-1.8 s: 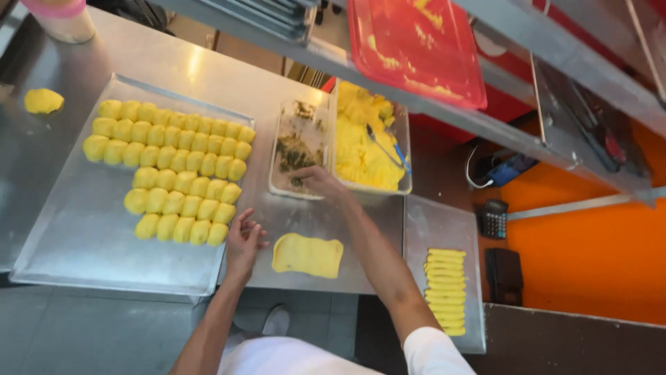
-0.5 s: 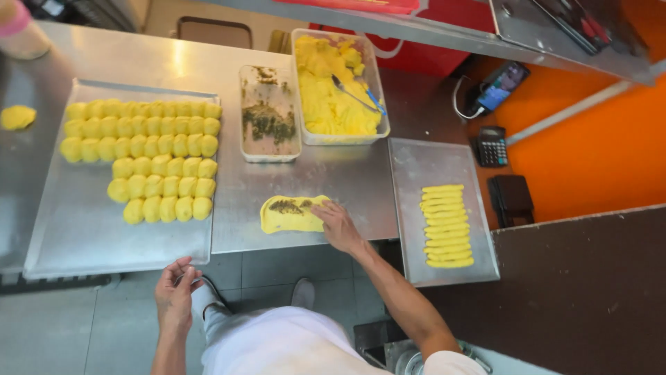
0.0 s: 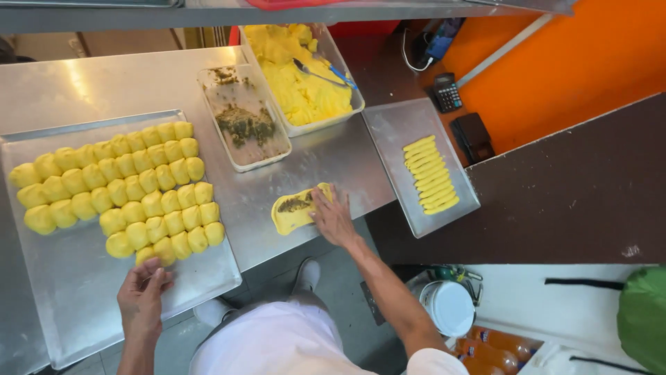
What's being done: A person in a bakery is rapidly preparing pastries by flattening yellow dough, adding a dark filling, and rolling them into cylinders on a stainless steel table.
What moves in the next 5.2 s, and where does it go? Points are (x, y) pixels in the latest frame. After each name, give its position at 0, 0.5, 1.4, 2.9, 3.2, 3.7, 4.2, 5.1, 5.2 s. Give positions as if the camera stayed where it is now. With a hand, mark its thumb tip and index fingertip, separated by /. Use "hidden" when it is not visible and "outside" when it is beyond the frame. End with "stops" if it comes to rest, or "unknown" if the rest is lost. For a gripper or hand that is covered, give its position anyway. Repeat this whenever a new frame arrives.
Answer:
yellow dough piece: (302, 207) (301, 204) (302, 205) (303, 205) (309, 203) (308, 204) (312, 201) stops
left hand: (162, 268)/(158, 260) (165, 258)/(165, 248) (177, 278)/(179, 270) (252, 249)/(250, 244) (273, 267)/(273, 258) (271, 231)/(268, 224) (304, 207)/(280, 198) stops
right hand: (310, 211)/(313, 188) (292, 209)/(307, 191) (289, 218)/(300, 199) (327, 195)/(303, 200) (330, 201)/(311, 199) (326, 219)/(333, 189) (346, 217)/(337, 207) (330, 170)/(322, 153) (342, 171)/(335, 157)

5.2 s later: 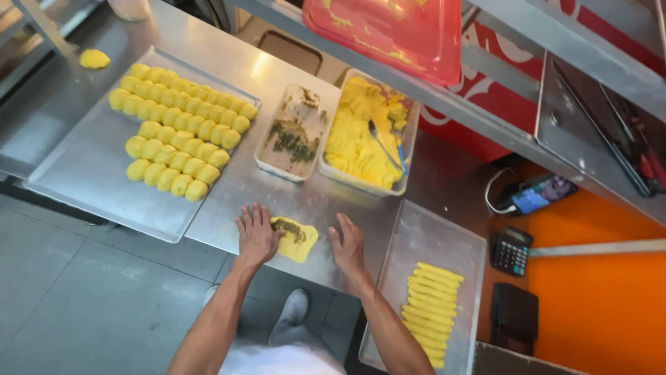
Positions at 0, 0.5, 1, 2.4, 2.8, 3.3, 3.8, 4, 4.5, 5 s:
yellow dough piece: (287, 237) (293, 233) (299, 242) (448, 258) (443, 261) (429, 260) stops
yellow dough piece: (136, 147) (136, 147) (136, 147) (136, 147) (136, 147) (136, 147) (140, 151) (138, 127) (282, 237) (298, 228)
small dab of yellow margarine: hidden hidden hidden hidden hidden hidden hidden (368, 188) (297, 253) (330, 269)
left hand: (282, 236)/(265, 211) (280, 251)/(264, 221) (288, 281)/(278, 249) (431, 256)/(434, 251) (414, 258)/(422, 249) (162, 194)/(162, 187) (143, 150)/(131, 150) (144, 132)/(135, 124) (282, 231)/(288, 225) (293, 234)/(300, 218)
right hand: (333, 232)/(338, 217) (285, 240)/(274, 221) (304, 260)/(288, 242) (454, 262)/(456, 254) (456, 268)/(452, 263) (373, 194)/(373, 186) (372, 187)/(380, 184) (381, 190)/(372, 187) (318, 253)/(301, 244) (342, 278)/(334, 263)

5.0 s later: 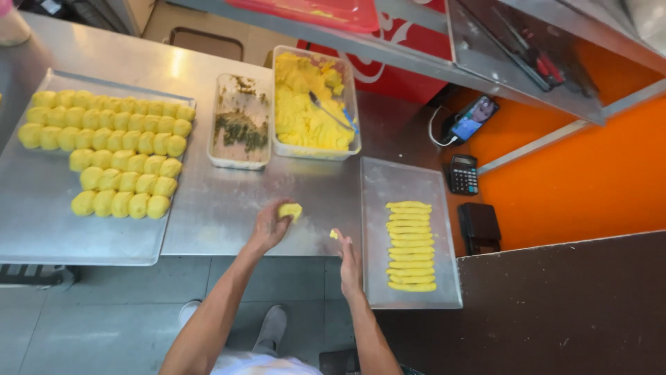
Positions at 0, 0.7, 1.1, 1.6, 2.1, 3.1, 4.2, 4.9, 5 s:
yellow dough piece: (289, 211) (283, 223) (278, 215) (282, 224) (277, 222) (255, 223) (242, 218) (254, 224) (259, 222)
small dab of yellow margarine: (334, 234) (317, 238) hidden hidden hidden hidden hidden hidden hidden
left hand: (287, 218)/(289, 201) (286, 227)/(285, 213) (273, 215)/(274, 210) (275, 224)/(272, 213) (274, 222)/(272, 216) (236, 234)/(228, 220) (200, 229)/(203, 205) (217, 224)/(219, 216) (232, 215)/(235, 210)
right hand: (348, 237)/(335, 228) (333, 236)/(317, 231) (274, 241)/(276, 221) (295, 243)/(297, 225) (275, 242)/(285, 220) (263, 239)/(277, 221) (202, 249)/(214, 225) (209, 262)/(212, 235) (241, 259)/(247, 235)

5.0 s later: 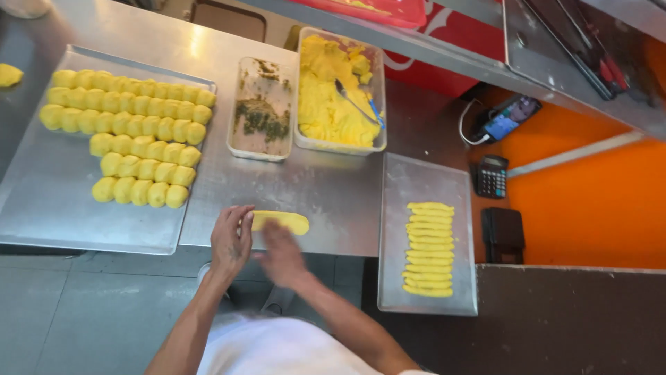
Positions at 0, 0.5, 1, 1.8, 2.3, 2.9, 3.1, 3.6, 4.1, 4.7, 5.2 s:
left hand: (249, 214)/(252, 209) (273, 223)/(273, 214) (264, 190)/(250, 185) (227, 162)/(223, 156) (238, 151)/(230, 136) (232, 167)/(221, 157) (229, 188)/(225, 177) (242, 151)/(236, 149) (148, 207)/(149, 197) (148, 266)/(146, 258) (169, 262)/(165, 255)
right hand: (256, 256)/(263, 231) (273, 234)/(278, 206) (286, 194)/(300, 182) (259, 154)/(261, 152) (244, 136)/(243, 133) (270, 135)/(254, 127) (271, 138)/(262, 133) (262, 152)/(259, 154) (262, 214)/(252, 193) (271, 232)/(259, 206) (301, 228)/(289, 210)

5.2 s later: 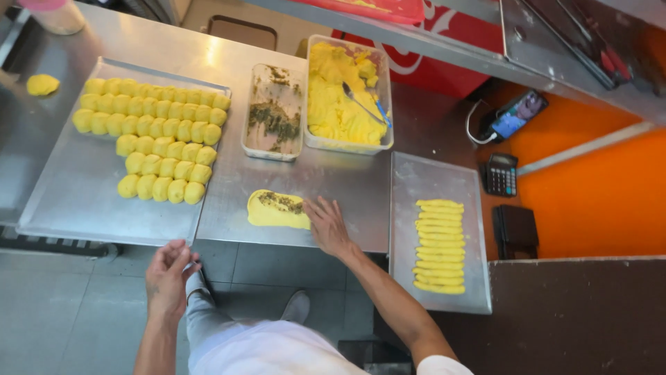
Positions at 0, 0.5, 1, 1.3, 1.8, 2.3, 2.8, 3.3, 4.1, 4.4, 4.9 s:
yellow dough piece: (281, 209) (287, 214) (287, 206) (285, 204) (282, 208) (282, 204) (275, 202) (279, 205) (286, 210) (293, 216) (289, 208)
left hand: (187, 249)/(183, 243) (159, 190)/(164, 185) (151, 181)/(160, 178) (164, 181)/(172, 179) (191, 193)/(194, 191) (121, 192)/(126, 187) (112, 208)/(122, 207) (218, 205)/(224, 205) (261, 189)/(256, 182) (281, 199)/(262, 186) (262, 193)/(255, 180)
right hand: (312, 221)/(300, 204) (285, 215)/(306, 203) (230, 194)/(266, 193) (220, 193)/(252, 185) (275, 152)/(268, 149) (271, 204)/(289, 189) (229, 204)/(251, 196) (254, 223)/(272, 200) (310, 243)/(310, 216) (321, 229)/(324, 215) (300, 180)/(304, 163)

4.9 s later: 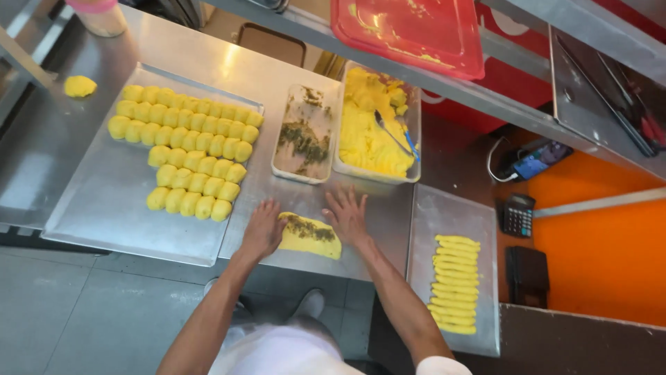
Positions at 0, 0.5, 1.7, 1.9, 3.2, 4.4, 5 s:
yellow dough piece: (307, 235) (305, 237) (311, 237) (312, 245) (329, 262) (464, 230) (470, 236)
left hand: (284, 220)/(277, 204) (251, 214)/(254, 202) (304, 243)/(290, 224) (306, 225)/(288, 208) (321, 302)/(314, 276) (447, 231)/(446, 225) (353, 253)/(359, 239)
right hand: (323, 212)/(328, 194) (263, 246)/(285, 222) (363, 281)/(359, 270) (371, 278)/(365, 269) (349, 275)/(335, 264) (471, 233)/(473, 223) (400, 201)/(405, 178)

